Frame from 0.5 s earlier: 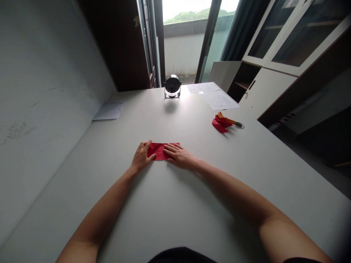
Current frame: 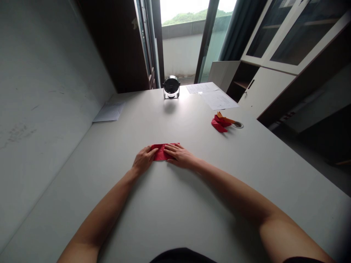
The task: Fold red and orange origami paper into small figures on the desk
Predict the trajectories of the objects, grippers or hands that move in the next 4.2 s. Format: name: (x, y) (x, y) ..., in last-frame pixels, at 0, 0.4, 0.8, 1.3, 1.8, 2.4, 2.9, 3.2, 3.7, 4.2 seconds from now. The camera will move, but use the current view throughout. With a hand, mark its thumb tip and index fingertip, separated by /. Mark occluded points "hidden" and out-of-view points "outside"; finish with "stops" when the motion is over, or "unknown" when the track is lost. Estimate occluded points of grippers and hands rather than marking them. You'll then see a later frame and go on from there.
red origami paper: (162, 152) (164, 151) (166, 151) (168, 152) (166, 153) (169, 150) (168, 154) (168, 156) (165, 151) (161, 155)
left hand: (155, 154)/(160, 149) (159, 160)/(165, 152) (161, 162)/(165, 150) (166, 169)/(169, 155) (165, 166)/(166, 152) (162, 162)/(162, 149) (158, 158)/(159, 147) (158, 159)/(160, 152) (153, 152)/(154, 152) (152, 154)/(157, 151)
right hand: (168, 161)/(163, 150) (169, 160)/(164, 149) (172, 152)/(167, 148) (173, 152)/(167, 145) (171, 157)/(165, 148) (175, 148)/(177, 142) (173, 155)/(174, 146) (175, 151)/(172, 145) (173, 150)/(173, 148) (171, 157)/(166, 157)

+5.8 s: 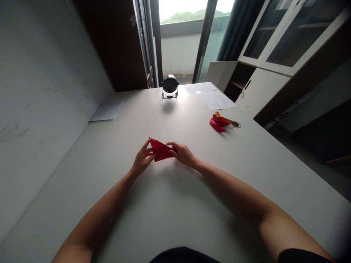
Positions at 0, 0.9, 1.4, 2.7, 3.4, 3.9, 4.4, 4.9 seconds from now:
red origami paper: (160, 150) (155, 148) (154, 145) (154, 148) (160, 155) (164, 157) stops
left hand: (156, 154)/(148, 138) (156, 153)/(157, 155) (154, 152)/(156, 152) (158, 156)/(160, 157) (156, 157)/(158, 156) (156, 154)/(159, 154) (160, 156)/(158, 144) (161, 156)/(157, 143)
right hand: (170, 151)/(167, 147) (168, 150)/(171, 154) (170, 148)/(170, 149) (173, 146)/(174, 151) (168, 155)/(166, 155) (168, 158)/(170, 160) (170, 153)/(171, 155) (169, 155)/(171, 156)

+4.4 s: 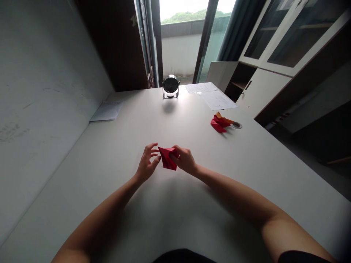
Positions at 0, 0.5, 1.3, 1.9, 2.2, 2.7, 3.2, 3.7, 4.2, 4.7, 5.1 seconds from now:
red origami paper: (168, 158) (166, 158) (165, 160) (161, 157) (165, 158) (163, 157) (162, 153) (166, 152) stops
left hand: (161, 157)/(159, 145) (162, 157)/(158, 144) (160, 157)/(162, 148) (155, 157)/(160, 150) (157, 161)/(164, 153) (162, 166)/(161, 150) (162, 162)/(162, 147) (163, 153)/(165, 145) (162, 150)/(168, 147) stops
right hand: (171, 154)/(172, 155) (171, 156)/(172, 157) (172, 156)/(173, 156) (171, 154)/(165, 151) (175, 153)/(168, 152) (171, 160)/(165, 158) (169, 158)/(163, 152) (171, 156)/(166, 149) stops

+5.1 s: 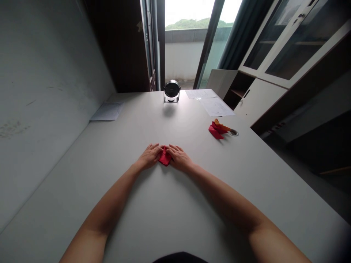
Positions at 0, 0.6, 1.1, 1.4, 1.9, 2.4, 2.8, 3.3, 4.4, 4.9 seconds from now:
red origami paper: (165, 156) (166, 155) (168, 158) (167, 159) (165, 158) (166, 157) (168, 154) (169, 154) (171, 158) (172, 159)
left hand: (160, 154)/(165, 151) (161, 155)/(165, 152) (164, 159)/(167, 152) (164, 159)/(167, 153) (159, 154)/(164, 152) (160, 156)/(164, 150) (161, 158)/(165, 155) (160, 158)/(163, 159) (162, 158)/(160, 159) (164, 159)/(163, 159)
right hand: (169, 159)/(165, 153) (173, 160)/(171, 158) (174, 158)/(173, 159) (172, 159)/(168, 155) (174, 159)/(169, 155) (173, 160)/(167, 155) (175, 160)/(169, 152) (175, 158)/(170, 152) (176, 153)/(178, 155) (178, 152)/(179, 154)

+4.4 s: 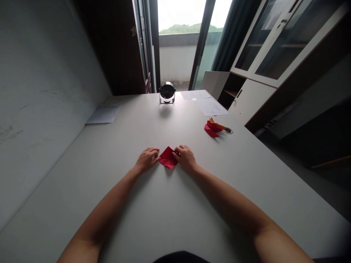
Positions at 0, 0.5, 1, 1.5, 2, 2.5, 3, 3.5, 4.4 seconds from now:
red origami paper: (168, 158) (169, 158) (168, 159) (169, 173) (172, 175) (166, 156) (166, 156) (167, 159) (168, 162)
left hand: (160, 158)/(157, 160) (161, 159)/(161, 159) (160, 156)/(161, 157) (161, 158)/(162, 159) (167, 168)/(169, 168) (158, 153)/(159, 154) (159, 153)/(160, 154) (162, 154)/(164, 153) (161, 153)/(163, 156)
right hand: (173, 153)/(175, 154) (175, 152)/(176, 153) (175, 152)/(175, 154) (178, 147)/(177, 150) (179, 147)/(177, 150) (176, 149)/(175, 149) (172, 153)/(171, 151) stops

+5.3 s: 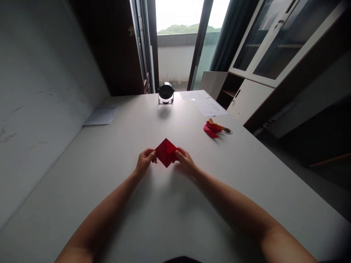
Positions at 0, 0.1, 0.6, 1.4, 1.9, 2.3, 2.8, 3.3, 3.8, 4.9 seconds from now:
red origami paper: (166, 153) (167, 151) (166, 152) (165, 151) (166, 156) (162, 164) (162, 164) (163, 161) (167, 160) (170, 158)
left hand: (156, 152)/(157, 154) (156, 152)/(157, 153) (159, 155)/(160, 152) (159, 155)/(160, 155) (163, 159)/(162, 150) (162, 158)/(163, 155) (162, 158)/(163, 159) (160, 156)/(161, 157) (161, 154)/(163, 157) (163, 156)/(165, 157)
right hand: (176, 151)/(172, 153) (175, 153)/(171, 151) (171, 156)/(170, 155) (172, 154)/(172, 154) (171, 155)/(174, 155) (168, 160)/(169, 158) (168, 160)/(169, 158) (173, 153)/(174, 160) (172, 156)/(170, 160) unknown

